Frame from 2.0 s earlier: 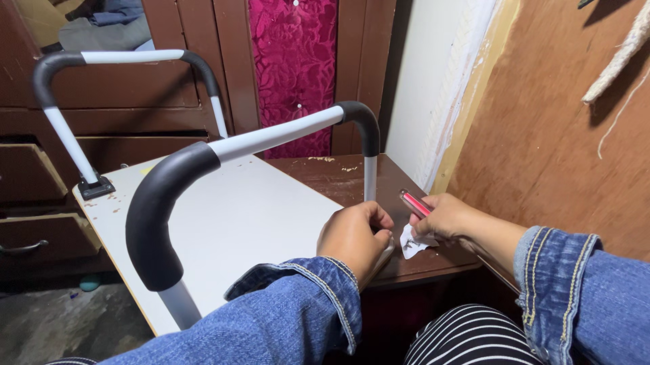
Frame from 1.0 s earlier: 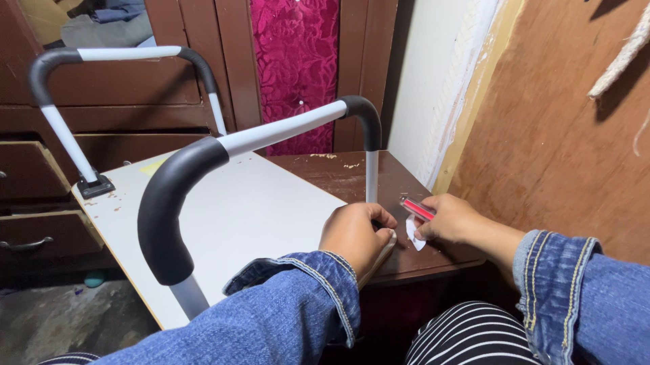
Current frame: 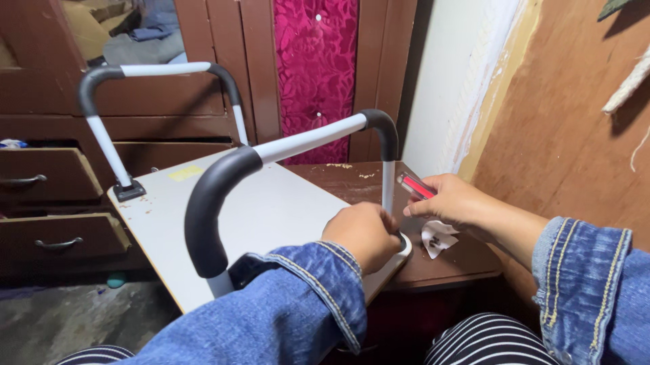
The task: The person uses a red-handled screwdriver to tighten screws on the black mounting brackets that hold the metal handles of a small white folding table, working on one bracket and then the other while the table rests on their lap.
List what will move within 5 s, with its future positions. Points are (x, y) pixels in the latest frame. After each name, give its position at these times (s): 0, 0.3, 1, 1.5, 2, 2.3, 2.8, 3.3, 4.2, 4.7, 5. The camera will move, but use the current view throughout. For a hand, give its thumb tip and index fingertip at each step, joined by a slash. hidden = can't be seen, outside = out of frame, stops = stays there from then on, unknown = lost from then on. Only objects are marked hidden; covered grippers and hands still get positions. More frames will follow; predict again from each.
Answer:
small white folding table: (254, 223) (264, 214) (273, 211) (281, 210) (285, 211) (286, 210) (280, 216) (273, 213) (264, 218) (262, 219) (258, 219)
red-handled screwdriver: (431, 197) (430, 186) (424, 175) (446, 207) (446, 205) (445, 204) (446, 204) (438, 198) (427, 196) stops
left hand: (396, 245)/(392, 234) (394, 271)/(377, 249) (399, 249)/(382, 231) (392, 311)/(364, 319) (314, 324)/(301, 317) (297, 293)/(292, 280) (312, 301)/(318, 291) (333, 293)/(335, 288) (359, 286)/(357, 283) (373, 276)/(368, 271) (379, 271)/(370, 264)
right hand: (403, 213)/(411, 205) (402, 201)/(409, 194) (396, 186)/(400, 183) (399, 182)/(403, 180) (401, 178)/(405, 176) (402, 177)/(406, 175) (403, 176)/(406, 173) (402, 172)/(403, 167) (397, 157)/(399, 160) (396, 153)/(400, 156) (397, 149)/(404, 152)

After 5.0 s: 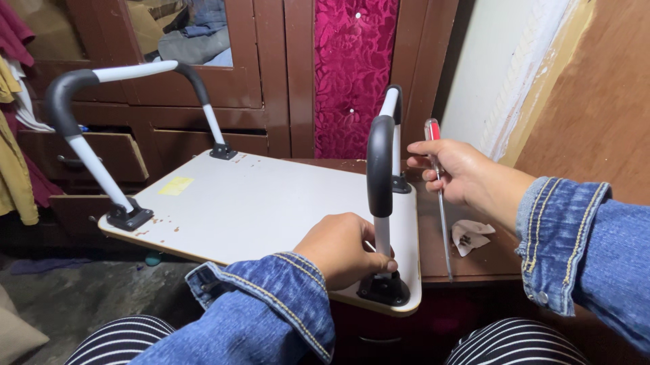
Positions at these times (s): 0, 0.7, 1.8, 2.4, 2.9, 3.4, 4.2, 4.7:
small white folding table: (272, 213) (273, 205) (292, 216) (272, 205) stops
red-handled screwdriver: (440, 193) (459, 169) (501, 171) (456, 168) (449, 165) (446, 164) (449, 167) (443, 165)
left hand: (391, 269)/(382, 261) (411, 245)/(398, 236) (423, 257)/(409, 239) (412, 260)/(405, 252) (434, 250)/(431, 220) (428, 247)/(429, 219) (421, 256)/(427, 225) (419, 260)/(425, 229)
right hand: (413, 147)/(420, 151) (452, 104)/(443, 121) (512, 110)/(497, 124) (449, 122)/(447, 145) (435, 131)/(440, 147) (457, 83)/(443, 85) (454, 100)/(456, 103) (450, 111)/(439, 107)

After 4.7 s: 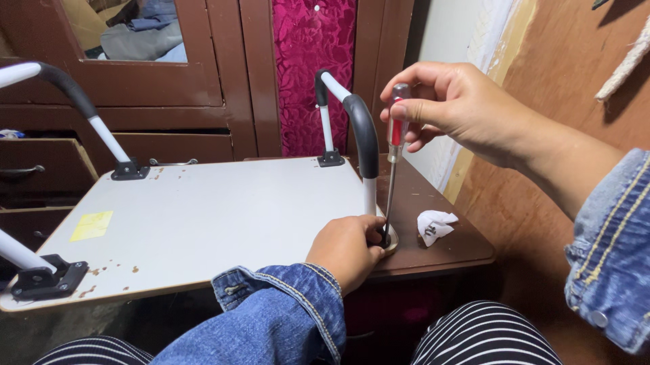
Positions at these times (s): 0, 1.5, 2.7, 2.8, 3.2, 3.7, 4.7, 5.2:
left hand: (379, 251)/(383, 220) (378, 266)/(381, 223) (386, 214)/(383, 200) (388, 210)/(383, 198) (386, 205)/(377, 203) (379, 203)/(375, 198) (372, 211)/(375, 199) (367, 222)/(372, 206)
right hand: (396, 106)/(386, 102) (396, 109)/(388, 100) (400, 103)/(389, 94) (398, 104)/(392, 97) (384, 109)/(384, 105) (381, 94)/(394, 93) (388, 113)/(378, 103) (387, 103)/(394, 97)

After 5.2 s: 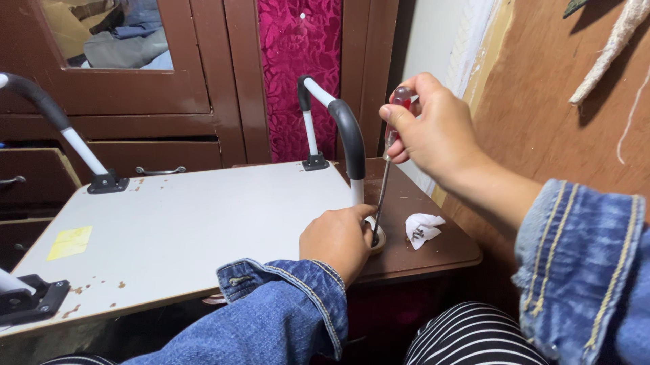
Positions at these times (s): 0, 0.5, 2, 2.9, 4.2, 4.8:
left hand: (367, 227)/(372, 211) (383, 212)/(376, 193) (366, 223)/(376, 209) (369, 226)/(380, 213) stops
right hand: (387, 108)/(394, 103) (385, 110)/(378, 98) (398, 116)/(390, 94) (395, 116)/(390, 106) (380, 116)/(392, 99) (394, 110)/(403, 117)

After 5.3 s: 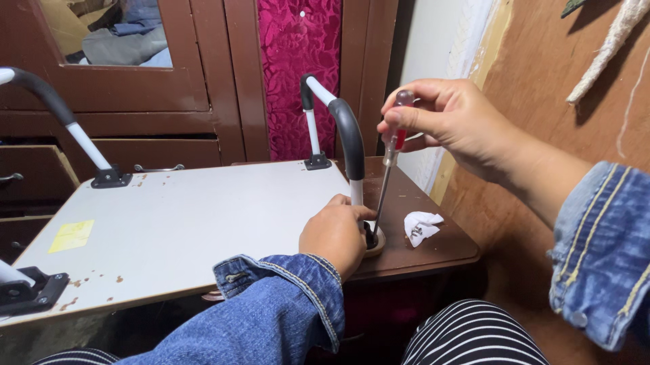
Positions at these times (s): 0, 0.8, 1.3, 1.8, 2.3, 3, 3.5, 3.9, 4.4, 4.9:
red-handled screwdriver: (390, 161) (382, 158) (382, 161) (367, 168) (362, 165) (359, 166) (359, 166) (364, 163) stops
left hand: (359, 232)/(373, 218) (354, 231)/(367, 218) (358, 235)/(367, 219) (367, 221)/(362, 221) (361, 218)/(357, 214) (360, 186)/(357, 181) (361, 186)/(359, 183) (365, 191)/(361, 189) (372, 194)/(363, 193) (373, 198)/(358, 200)
right hand: (393, 115)/(386, 116) (380, 114)/(382, 97) (392, 118)/(377, 108) (360, 134)/(356, 113) (354, 121)/(362, 111) (357, 120)/(349, 111) (353, 118)/(351, 111) (373, 111)/(357, 109) (364, 111)/(375, 113) (373, 116)/(356, 120)

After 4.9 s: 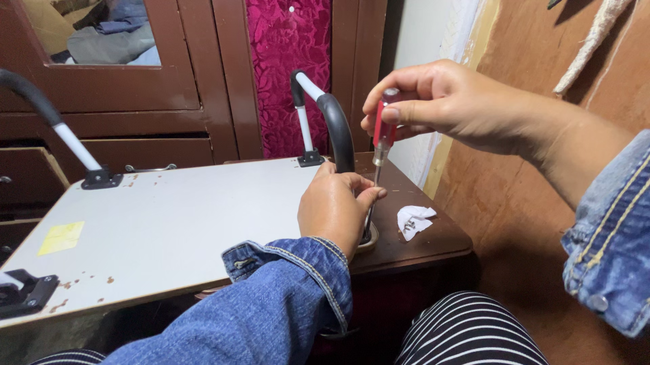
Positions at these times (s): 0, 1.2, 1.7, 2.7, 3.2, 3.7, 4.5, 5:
right hand: (384, 112)/(367, 115) (376, 113)/(357, 105) (368, 111)/(380, 105) (373, 102)/(383, 99) (383, 100)/(365, 103) (376, 109)/(384, 101) (377, 115)/(356, 108) (375, 107)/(387, 98)

